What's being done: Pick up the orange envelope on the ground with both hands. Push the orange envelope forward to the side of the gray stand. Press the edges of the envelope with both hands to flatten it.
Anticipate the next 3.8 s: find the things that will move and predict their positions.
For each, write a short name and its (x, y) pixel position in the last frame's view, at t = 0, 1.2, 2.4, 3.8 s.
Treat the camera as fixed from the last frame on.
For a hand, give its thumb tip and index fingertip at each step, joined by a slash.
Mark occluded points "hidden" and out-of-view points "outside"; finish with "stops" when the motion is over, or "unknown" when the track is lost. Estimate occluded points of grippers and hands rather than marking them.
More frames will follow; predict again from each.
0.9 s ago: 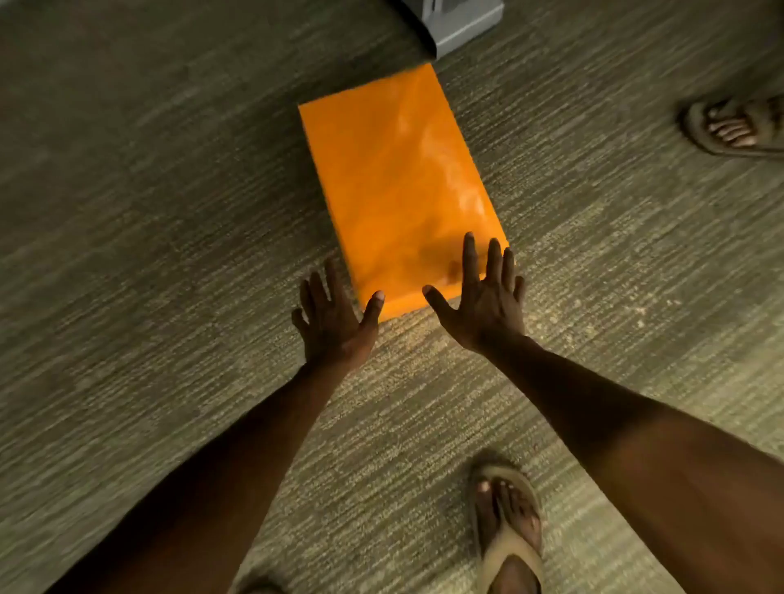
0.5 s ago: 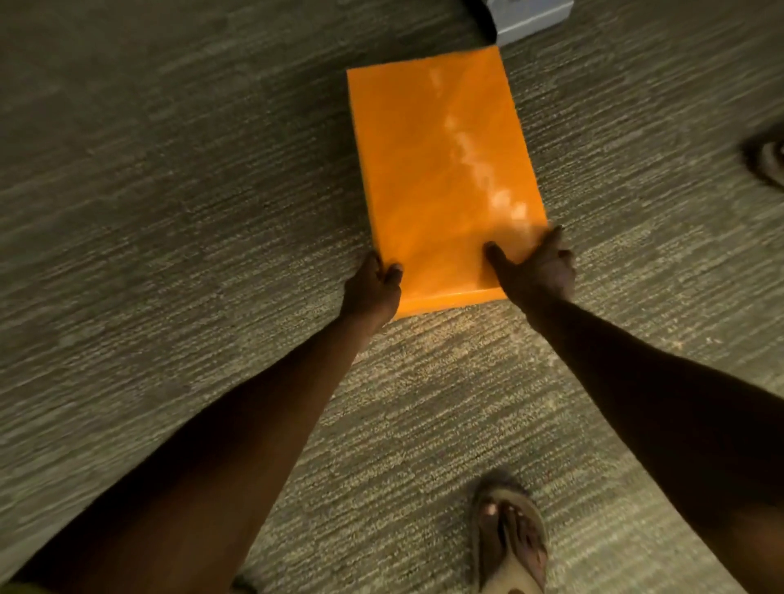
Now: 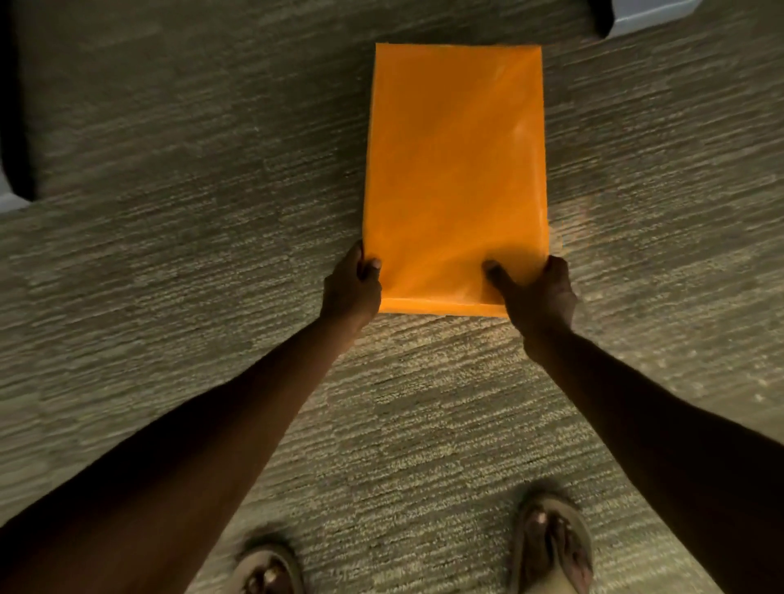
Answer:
orange box-shaped envelope: (457, 176) (67, 222) (14, 214) outside
left hand: (367, 258)/(358, 242) (44, 315)/(53, 293) outside (35, 317)/outside
right hand: (484, 262)/(532, 260) (151, 273)/(207, 252) (90, 236)/(124, 203) (121, 304)/(81, 266)

